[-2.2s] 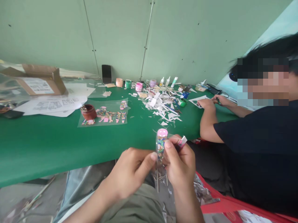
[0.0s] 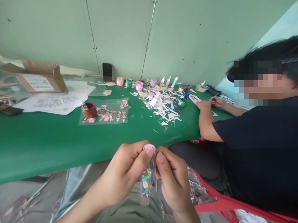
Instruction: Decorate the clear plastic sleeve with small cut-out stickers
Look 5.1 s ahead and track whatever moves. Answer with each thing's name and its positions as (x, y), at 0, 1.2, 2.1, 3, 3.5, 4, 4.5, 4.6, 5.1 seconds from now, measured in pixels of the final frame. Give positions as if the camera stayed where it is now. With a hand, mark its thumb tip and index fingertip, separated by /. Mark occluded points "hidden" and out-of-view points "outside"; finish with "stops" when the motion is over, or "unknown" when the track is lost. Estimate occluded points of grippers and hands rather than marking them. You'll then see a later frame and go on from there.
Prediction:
decorated flat stick with pink rounded end: (148, 175) (145, 173) (146, 175) (143, 179) (144, 173) (143, 170) stops
left hand: (154, 148)/(151, 173) (157, 148)/(154, 171) (155, 151)/(147, 172) (155, 151)/(152, 178) (153, 144)/(148, 170) (150, 142)/(139, 163) (150, 140)/(140, 160) (152, 142)/(142, 162) (152, 142)/(143, 163)
right hand: (157, 152)/(156, 174) (156, 155)/(159, 176) (157, 156)/(152, 175) (153, 161)/(155, 182) (151, 161)/(153, 181) (150, 162)/(153, 184) (151, 157)/(150, 177) (153, 155)/(151, 176) (150, 158)/(151, 179)

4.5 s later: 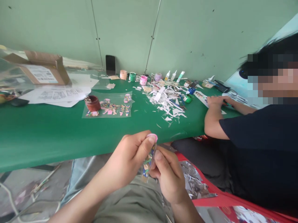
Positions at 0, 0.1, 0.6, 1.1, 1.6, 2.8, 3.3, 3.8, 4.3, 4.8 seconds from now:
decorated flat stick with pink rounded end: (148, 161) (149, 163) (148, 163) (147, 162) (147, 158) (156, 148) (154, 150) (154, 152) stops
thin metal cutter blade: (155, 151) (157, 150) (155, 152) (154, 154) (152, 155) (160, 148) (158, 150) (157, 153) (157, 155) (155, 157)
left hand: (155, 134)/(144, 154) (157, 136)/(145, 156) (157, 136)/(146, 157) (154, 136)/(142, 155) (152, 133)/(141, 151) (158, 125)/(150, 143) (158, 127)/(149, 145) (159, 128)/(149, 145) (159, 128)/(149, 145) (156, 128)/(146, 144)
right hand: (155, 151)/(153, 171) (157, 150)/(154, 169) (154, 152)/(154, 173) (153, 155)/(154, 175) (150, 157)/(153, 177) (160, 148)/(159, 166) (157, 150)/(157, 169) (157, 153)/(156, 170) (155, 155)/(155, 173) (153, 156)/(154, 175)

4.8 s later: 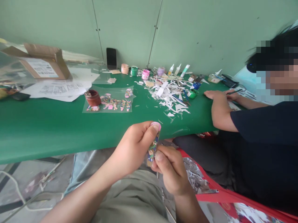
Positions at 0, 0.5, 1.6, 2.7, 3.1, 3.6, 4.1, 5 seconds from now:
decorated flat stick with pink rounded end: (153, 147) (154, 147) (159, 118) (164, 145) (163, 138) (164, 137) (169, 141) (168, 143)
thin metal cutter blade: (156, 152) (156, 153) (197, 133) (191, 138) (183, 134) (168, 139) (178, 136) (170, 143)
left hand: (157, 122)/(146, 139) (160, 123)/(148, 140) (159, 99)/(153, 115) (169, 147)/(165, 150) (168, 135)/(160, 148) (166, 131)/(160, 151) (171, 134)/(162, 156) (174, 133)/(164, 152)
right hand: (153, 152)/(154, 171) (154, 153)/(159, 172) (188, 132)/(182, 147) (178, 135)/(178, 148) (180, 136)/(166, 141) (169, 142)/(161, 126) (178, 136)/(170, 123) (168, 145)/(162, 130)

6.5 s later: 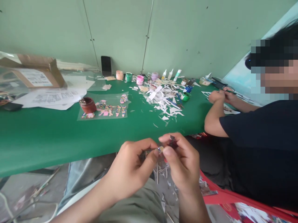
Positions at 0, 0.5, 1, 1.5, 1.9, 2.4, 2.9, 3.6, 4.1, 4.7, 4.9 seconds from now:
decorated flat stick with pink rounded end: (158, 151) (159, 142) (156, 157) (156, 161) (150, 169) (148, 173) (143, 175) (140, 175) (139, 174) stops
thin metal cutter blade: (172, 142) (178, 134) (171, 135) (171, 149) (159, 144) (157, 147) (155, 149) (155, 151) stops
left hand: (158, 149)/(156, 164) (163, 139)/(165, 158) (162, 141)/(158, 152) (159, 139)/(153, 150) (157, 142)/(152, 156) (159, 143)/(152, 159) (156, 143)/(151, 158) (165, 151)/(150, 160) (157, 142)/(148, 158) (159, 143)/(148, 156) (158, 142)/(147, 155)
right hand: (165, 143)/(160, 145) (171, 134)/(165, 138) (167, 137)/(163, 142) (155, 148)/(159, 160) (160, 141)/(155, 154) (157, 143)/(154, 157) (157, 145)/(153, 159) (156, 146)/(153, 163) (155, 146)/(154, 165) stops

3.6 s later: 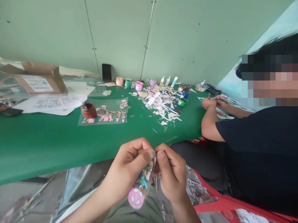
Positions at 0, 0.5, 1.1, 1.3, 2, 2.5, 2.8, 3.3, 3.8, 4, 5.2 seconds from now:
decorated flat stick with pink rounded end: (143, 180) (142, 178) (143, 176) (143, 176) (144, 171) (146, 176) (146, 175) (146, 173) (145, 173) (143, 175) (141, 170)
thin metal cutter blade: (156, 155) (155, 155) (154, 155) (154, 155) (152, 156) (155, 154) (154, 153) (154, 152) (154, 153) (153, 154) (148, 158)
left hand: (166, 155)/(152, 165) (158, 147)/(150, 162) (161, 148)/(150, 160) (160, 147)/(148, 159) (154, 141)/(146, 155) (156, 147)/(147, 161) (154, 144)/(147, 160) (154, 145)/(147, 159) (154, 145)/(147, 160) (156, 146)/(148, 161) (150, 142)/(141, 155)
right hand: (158, 151)/(154, 168) (156, 151)/(155, 170) (155, 151)/(153, 168) (155, 153)/(154, 170) (153, 152)/(152, 171) (158, 146)/(153, 162) (157, 148)/(152, 163) (157, 147)/(152, 162) (155, 148)/(152, 164) (155, 148)/(152, 167) (149, 155)/(152, 173)

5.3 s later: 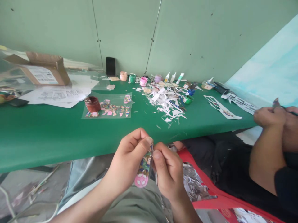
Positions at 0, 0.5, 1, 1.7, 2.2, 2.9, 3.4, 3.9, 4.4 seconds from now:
decorated flat stick with pink rounded end: (145, 164) (145, 159) (149, 149) (162, 145) (162, 163) (157, 164) stops
thin metal cutter blade: (153, 153) (152, 153) (154, 149) (170, 134) (185, 152) (191, 151) (194, 153) (193, 152) (190, 150)
left hand: (154, 137)/(145, 149) (151, 133)/(145, 146) (152, 128)/(148, 137) (166, 124)/(160, 135) (173, 135)/(161, 149) (169, 135)/(159, 148) (170, 136)/(158, 149) (168, 135)/(158, 149) (167, 136)/(158, 149)
right hand: (153, 150)/(156, 168) (151, 151)/(155, 169) (154, 147)/(156, 163) (172, 134)/(169, 138) (174, 140)/(170, 143) (171, 144)/(167, 151) (173, 145)/(169, 151) (171, 146)/(166, 153) (170, 147)/(166, 156)

